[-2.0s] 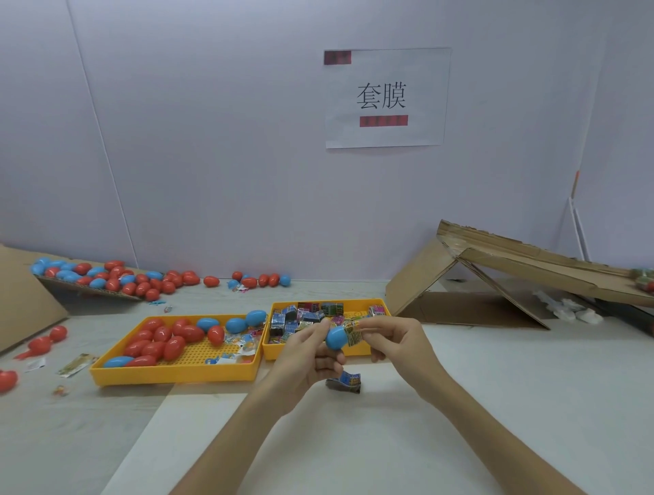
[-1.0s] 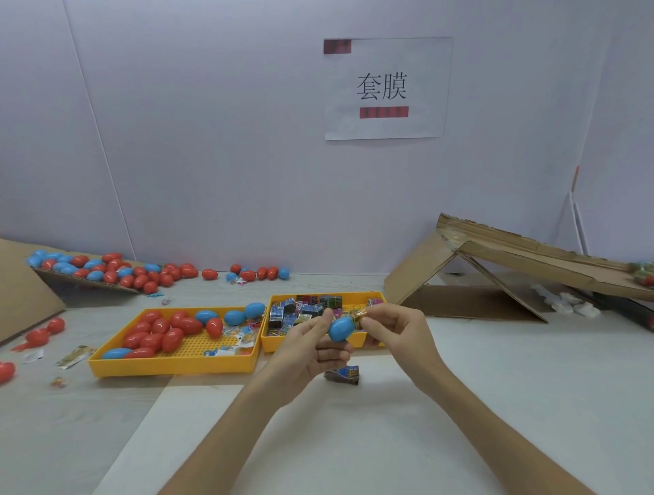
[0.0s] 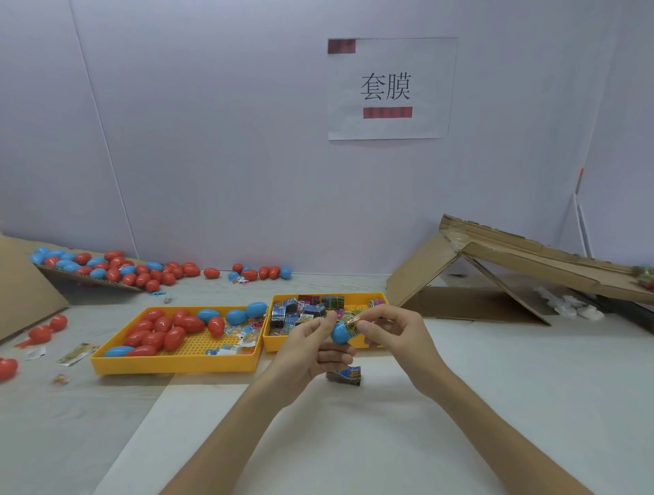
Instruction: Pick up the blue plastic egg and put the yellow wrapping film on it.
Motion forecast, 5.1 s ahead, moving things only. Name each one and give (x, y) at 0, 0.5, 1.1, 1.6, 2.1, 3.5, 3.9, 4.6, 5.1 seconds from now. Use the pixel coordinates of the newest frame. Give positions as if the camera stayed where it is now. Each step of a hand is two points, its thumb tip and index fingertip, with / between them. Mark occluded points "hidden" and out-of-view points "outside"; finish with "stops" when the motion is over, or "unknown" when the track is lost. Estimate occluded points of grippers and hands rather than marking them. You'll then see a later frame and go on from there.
blue plastic egg: (342, 332) (342, 334) (337, 337) (340, 327) (343, 325) (346, 324) stops
yellow wrapping film: (352, 324) (349, 328) (342, 331) (347, 322) (349, 320) (349, 316) (346, 309) stops
left hand: (338, 312)/(347, 330) (340, 313)/(344, 332) (336, 317)/(337, 335) (346, 323)/(341, 326) (350, 327)/(344, 316) (345, 316)/(350, 323) (340, 312)/(353, 323) (344, 314)/(364, 320) (339, 307)/(369, 318)
right hand: (357, 323)/(357, 323) (355, 329)/(352, 330) (349, 331)/(345, 328) (352, 329)/(352, 316) (349, 331)/(350, 312) (346, 341)/(351, 303) (349, 329)/(349, 300) (355, 326)/(350, 306) (352, 328)/(353, 307)

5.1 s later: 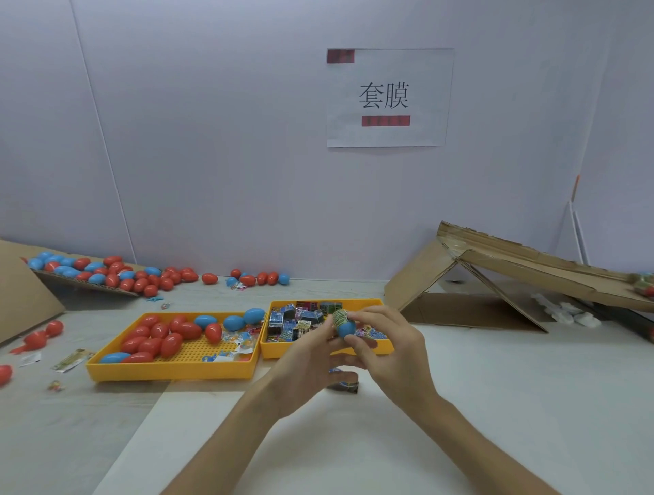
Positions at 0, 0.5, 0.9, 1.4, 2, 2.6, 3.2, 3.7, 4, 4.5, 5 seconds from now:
blue plastic egg: (345, 327) (344, 327) (344, 324) (344, 325) (340, 311) (333, 308) (348, 317) (347, 319) (345, 329) (342, 332) (364, 319)
yellow wrapping film: (340, 319) (340, 319) (342, 316) (339, 321) (337, 305) (333, 309) (344, 315) (347, 319) (347, 328) (343, 333) (357, 320)
left hand: (337, 313)/(367, 325) (338, 319)/(364, 328) (338, 311)/(367, 321) (338, 318)/(360, 320) (333, 319)/(342, 312) (331, 324)/(338, 313) (337, 329)/(340, 322) (333, 324)/(336, 321) (341, 331)/(343, 327) (339, 331)/(342, 328) (333, 322)/(339, 324)
right hand: (350, 335)/(351, 314) (352, 334)/(352, 316) (351, 335)/(354, 305) (346, 341)/(347, 316) (346, 343)/(343, 321) (346, 339)/(348, 309) (347, 343)/(348, 321) (350, 335)/(349, 316) (348, 334)/(343, 321) (347, 337)/(335, 316) (357, 330)/(356, 312)

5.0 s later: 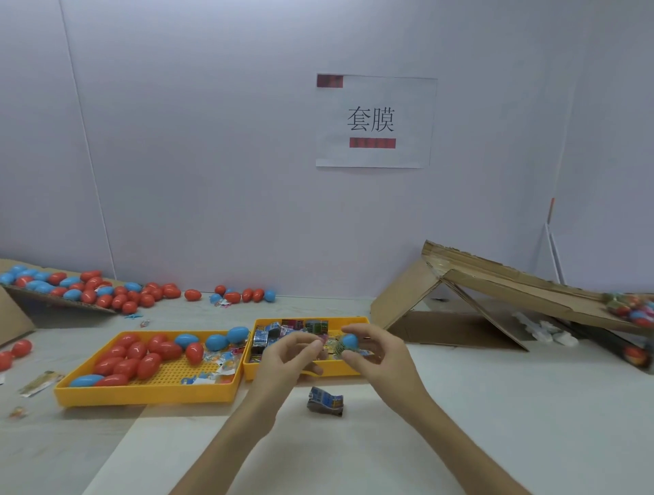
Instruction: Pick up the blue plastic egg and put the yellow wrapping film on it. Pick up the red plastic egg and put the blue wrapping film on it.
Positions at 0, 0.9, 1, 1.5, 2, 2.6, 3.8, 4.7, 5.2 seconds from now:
blue plastic egg: (348, 343) (597, 312) stops
yellow wrapping film: (341, 345) (595, 310) stops
red plastic egg: (194, 353) (194, 353) (194, 353) hidden hidden (280, 367) (309, 384) (314, 388) (315, 388)
blue wrapping film: (326, 398) (326, 398) (326, 398) (325, 398) (317, 395) (317, 394) (331, 382) (344, 382) (355, 377)
stack of printed wrapping films: (326, 403) (326, 403) (326, 403) (325, 404) (318, 401) (318, 398) (327, 385) (335, 388) (338, 387)
left hand: (319, 342)/(324, 344) (312, 352)/(315, 356) (314, 361)/(319, 364) (209, 348)/(217, 323) (198, 356)/(194, 345) (311, 369)/(312, 360) (341, 392)/(323, 383) (339, 392)/(328, 382) (344, 390)/(325, 381)
right hand: (342, 351)/(342, 332) (389, 322)/(374, 322) (372, 340)/(358, 342) (347, 403)/(328, 401) (330, 403)/(320, 402) (335, 396)/(326, 398) (339, 378)/(348, 385) (356, 375)/(359, 380) (369, 367)/(371, 372)

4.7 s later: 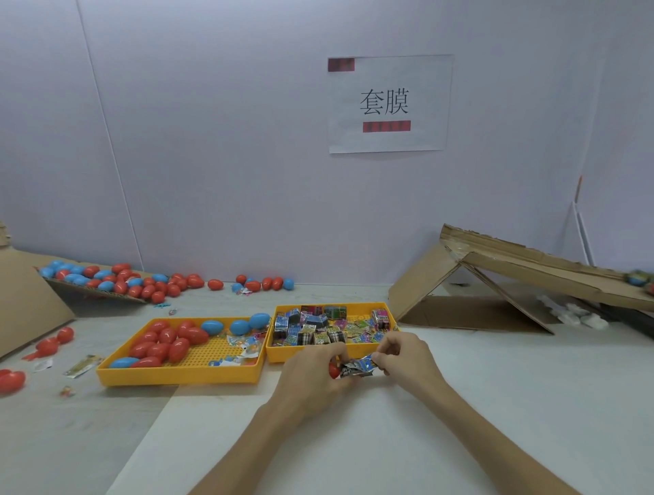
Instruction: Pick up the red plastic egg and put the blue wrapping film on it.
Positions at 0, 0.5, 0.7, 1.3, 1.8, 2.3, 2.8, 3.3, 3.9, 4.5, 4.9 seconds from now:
red plastic egg: (334, 369) (336, 370) (336, 370) (329, 356) (328, 354) (325, 351) (334, 369) (336, 348) (345, 342) (346, 349) (344, 352)
blue wrapping film: (364, 364) (375, 359) (378, 358) (357, 345) (355, 344) (354, 339) (360, 345) (367, 332) (365, 337) (361, 339) (358, 343)
left hand: (359, 374)/(347, 364) (364, 372)/(345, 363) (363, 373)/(345, 363) (366, 349)/(357, 354) (360, 345)/(352, 363) (351, 336)/(352, 357) (357, 344)/(348, 368) (342, 339)/(356, 336) (347, 332)/(349, 334) (344, 329)/(350, 342) (344, 330)/(352, 346)
right hand: (376, 358)/(379, 363) (388, 350)/(390, 355) (391, 350)/(391, 354) (366, 338)/(370, 342) (361, 342)/(357, 340) (362, 334)/(358, 333) (369, 360)/(357, 353) (368, 338)/(373, 344) (367, 337)/(370, 337) (379, 341)/(364, 341) (368, 347)/(361, 341)

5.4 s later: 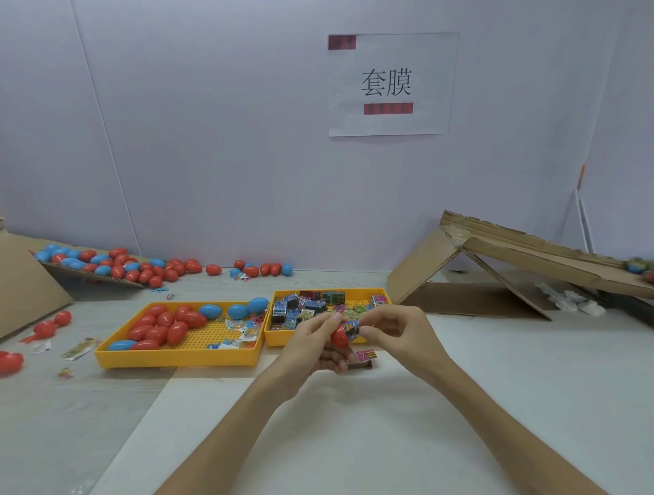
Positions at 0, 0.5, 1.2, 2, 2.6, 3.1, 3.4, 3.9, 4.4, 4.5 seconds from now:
red plastic egg: (341, 335) (339, 333) (338, 333) (349, 325) (353, 333) (355, 340) (348, 332) (340, 313) (354, 312) (352, 311)
blue wrapping film: (352, 328) (347, 327) (345, 328) (351, 320) (359, 330) (360, 336) (357, 329) (342, 305) (352, 303) (349, 302)
left hand: (340, 314)/(352, 324) (340, 310)/(349, 325) (338, 309)/(349, 319) (347, 322)/(352, 311) (357, 337)/(351, 321) (363, 348)/(353, 328) (364, 336)/(355, 319) (352, 321)/(335, 302) (353, 321)/(349, 298) (352, 321)/(349, 299)
right hand: (360, 329)/(358, 326) (350, 328)/(354, 330) (347, 331)/(349, 333) (351, 329)/(349, 308) (350, 340)/(349, 322) (349, 355)/(348, 332) (351, 343)/(348, 320) (356, 320)/(356, 300) stops

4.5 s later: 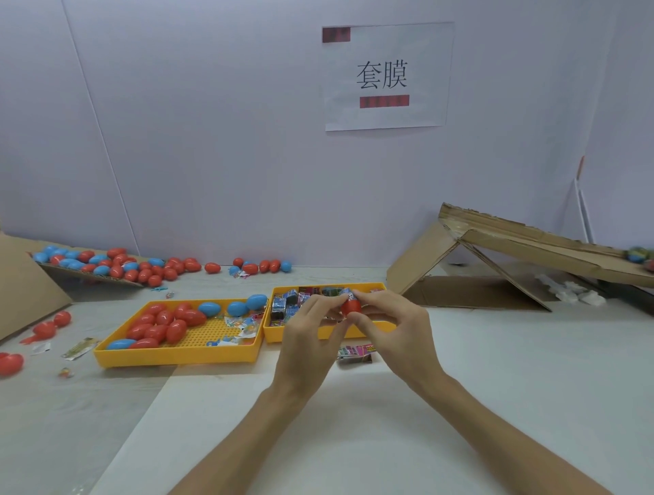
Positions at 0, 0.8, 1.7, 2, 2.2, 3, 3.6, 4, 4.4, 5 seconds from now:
blue wrapping film: (347, 296) (345, 300) (353, 305) (350, 308) (351, 313) (347, 313) (347, 312) (345, 311) (340, 309) (344, 318)
left hand: (351, 316)/(347, 293) (350, 317)/(348, 302) (344, 308)/(344, 306) (342, 305)/(346, 309) (340, 308)/(342, 316) (338, 306)/(343, 315) (338, 305)/(340, 318) (336, 304)/(343, 313) (330, 300)/(345, 301) (359, 325)/(357, 300)
right hand: (352, 314)/(356, 291) (356, 314)/(357, 294) (357, 307)/(351, 296) (357, 309)/(350, 303) (358, 315)/(349, 310) (351, 318)/(348, 299) (352, 318)/(351, 299) (354, 317)/(351, 299) (354, 311)/(352, 298) (358, 326)/(357, 314)

